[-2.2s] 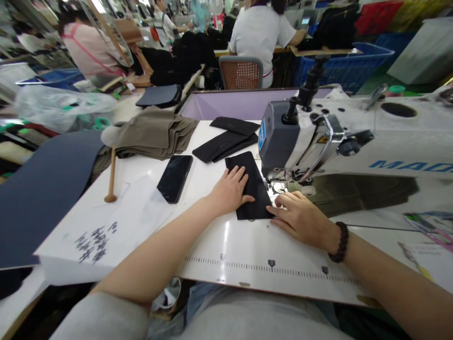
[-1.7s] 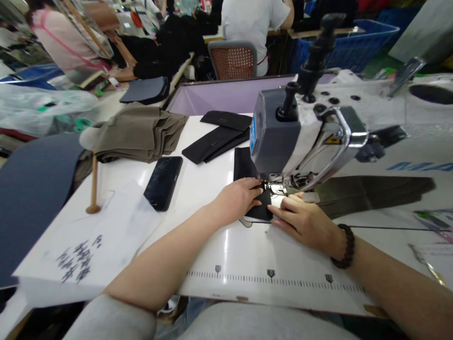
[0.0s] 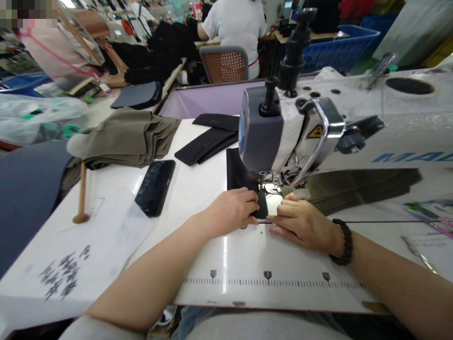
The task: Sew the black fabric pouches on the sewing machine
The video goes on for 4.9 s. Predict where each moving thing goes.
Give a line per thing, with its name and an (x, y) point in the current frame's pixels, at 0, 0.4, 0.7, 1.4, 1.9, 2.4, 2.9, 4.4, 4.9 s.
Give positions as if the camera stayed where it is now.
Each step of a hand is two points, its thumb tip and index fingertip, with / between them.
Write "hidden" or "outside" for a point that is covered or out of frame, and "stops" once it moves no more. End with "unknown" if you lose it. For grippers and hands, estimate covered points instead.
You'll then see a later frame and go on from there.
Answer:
left hand: (261, 222)/(257, 211) (259, 215)/(255, 216) (259, 216)/(254, 218) (253, 211)/(255, 216) (256, 210)/(260, 217) (256, 209)/(261, 215) (257, 213)/(261, 217) (262, 217)/(262, 220) (262, 222)/(260, 222)
right hand: (272, 228)/(268, 224) (273, 233)/(269, 226) (272, 233)/(268, 224) (272, 234)/(266, 223) (269, 232)/(266, 215) (266, 231)/(263, 214) (267, 237)/(263, 221) (269, 234)/(271, 224) (271, 236)/(267, 218)

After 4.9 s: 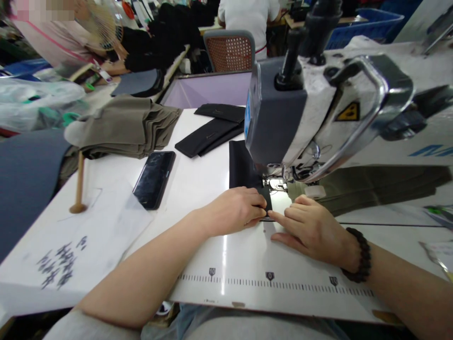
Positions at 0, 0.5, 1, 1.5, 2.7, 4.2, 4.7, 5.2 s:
black fabric pouch: (248, 178) (247, 171) (244, 161) (244, 158) (224, 203) (222, 172) (221, 171) (207, 159)
left hand: (265, 219)/(263, 220) (263, 214)/(261, 216) (259, 197)/(261, 199) (257, 192)/(260, 194) (264, 229)/(266, 224) (257, 189)/(260, 187) (256, 191)/(261, 187) (199, 166)/(210, 135)
right hand: (275, 235)/(271, 216) (272, 228)/(268, 211) (268, 215)/(266, 196) (268, 212)/(265, 195) (276, 223)/(272, 214) (271, 213)/(267, 198) stops

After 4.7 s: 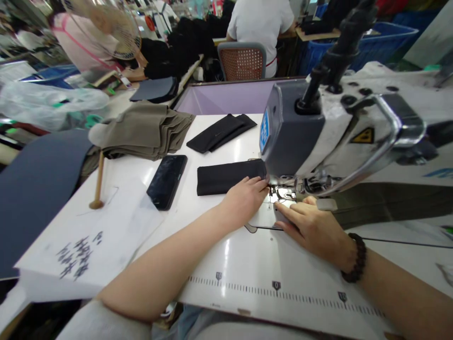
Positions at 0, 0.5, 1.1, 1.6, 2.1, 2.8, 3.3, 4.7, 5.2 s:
black fabric pouch: (231, 177) (222, 165) (254, 209) (259, 194) (258, 190) (258, 188) (258, 185) (254, 166) (253, 165)
left hand: (265, 198)/(270, 194) (214, 172)/(225, 144) (268, 231)/(265, 210) (271, 212)/(270, 198) (271, 208)/(270, 195) (270, 205)/(270, 192) (271, 203)/(269, 191) (266, 199)/(267, 196) (267, 196)/(268, 194)
right hand: (278, 221)/(276, 207) (280, 222)/(277, 209) (282, 229)/(275, 220) (285, 220)/(277, 213) (283, 216)/(276, 206) (283, 213)/(276, 204) (282, 212)/(274, 201) (277, 215)/(274, 201) (277, 215)/(274, 201)

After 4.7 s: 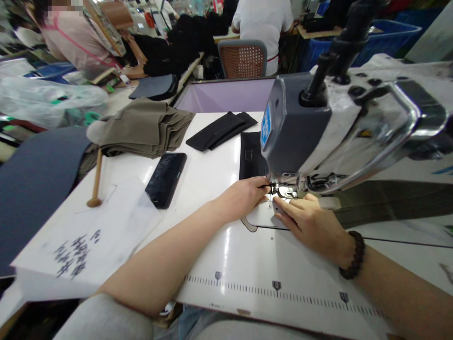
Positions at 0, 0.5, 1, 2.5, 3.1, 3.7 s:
black fabric pouch: (254, 164) (254, 163) (234, 208) (232, 177) (233, 176) (225, 147)
left hand: (267, 197)/(267, 195) (267, 195)/(268, 193) (279, 239)/(270, 229) (265, 194)/(269, 192) (266, 195)/(268, 190) (254, 201)/(257, 196)
right hand: (278, 214)/(274, 200) (277, 214)/(275, 200) (287, 227)/(284, 224) (278, 218)/(275, 203) (280, 219)/(275, 204) (317, 214)/(319, 213)

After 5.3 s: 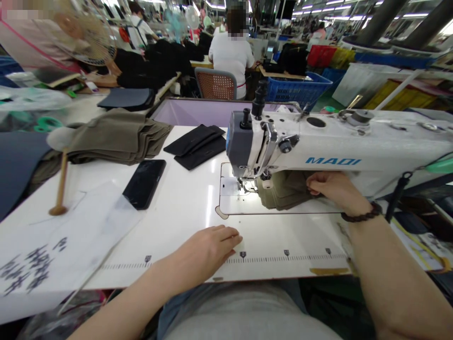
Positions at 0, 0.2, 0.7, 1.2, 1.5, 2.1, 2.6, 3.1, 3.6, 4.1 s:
olive and black fabric piece: (304, 185) (314, 194) (275, 255) (223, 232) (223, 223) (220, 221) stops
left hand: (234, 250)/(244, 242) (241, 253)/(254, 241) (245, 258)/(256, 255) (197, 240)/(203, 244) (195, 231)/(193, 239) (186, 236)/(193, 224) (187, 237)/(192, 221) (187, 237)/(191, 221) (187, 237)/(192, 222) (187, 231)/(192, 222)
right hand: (314, 185)/(311, 191) (324, 212)/(323, 217) (289, 280)/(285, 281) (265, 244)/(259, 235) (258, 224)/(257, 217) (251, 229)/(249, 218) (248, 228)/(248, 216) (249, 231)/(250, 219) (248, 228)/(249, 219) (250, 224)/(249, 216)

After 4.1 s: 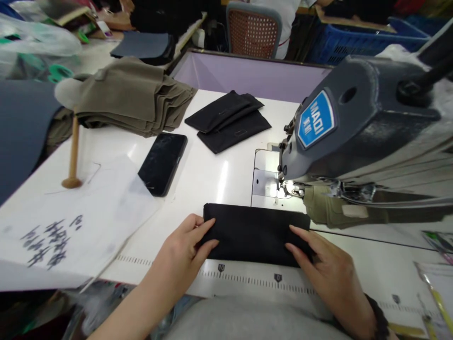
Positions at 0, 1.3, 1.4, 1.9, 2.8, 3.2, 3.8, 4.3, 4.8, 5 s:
olive and black fabric piece: (255, 234) (255, 233) (255, 233) (255, 234) (257, 236) (257, 236) (255, 233) (256, 234) (257, 236) (256, 220)
left hand: (213, 237)/(218, 223) (214, 236)/(218, 222) (214, 236)/(218, 222) (215, 236)/(217, 221) (209, 239)/(217, 223) (210, 232)/(220, 221) (264, 238)/(256, 232) (265, 248)/(265, 218) (216, 248)/(227, 227) (242, 229)/(242, 210)
right hand: (294, 244)/(291, 229) (300, 238)/(292, 224) (300, 238)/(292, 224) (299, 236)/(291, 222) (295, 238)/(293, 223) (296, 238)/(291, 224) (277, 242)/(267, 226) (267, 252)/(263, 223) (267, 252)/(263, 225) (277, 245)/(273, 219)

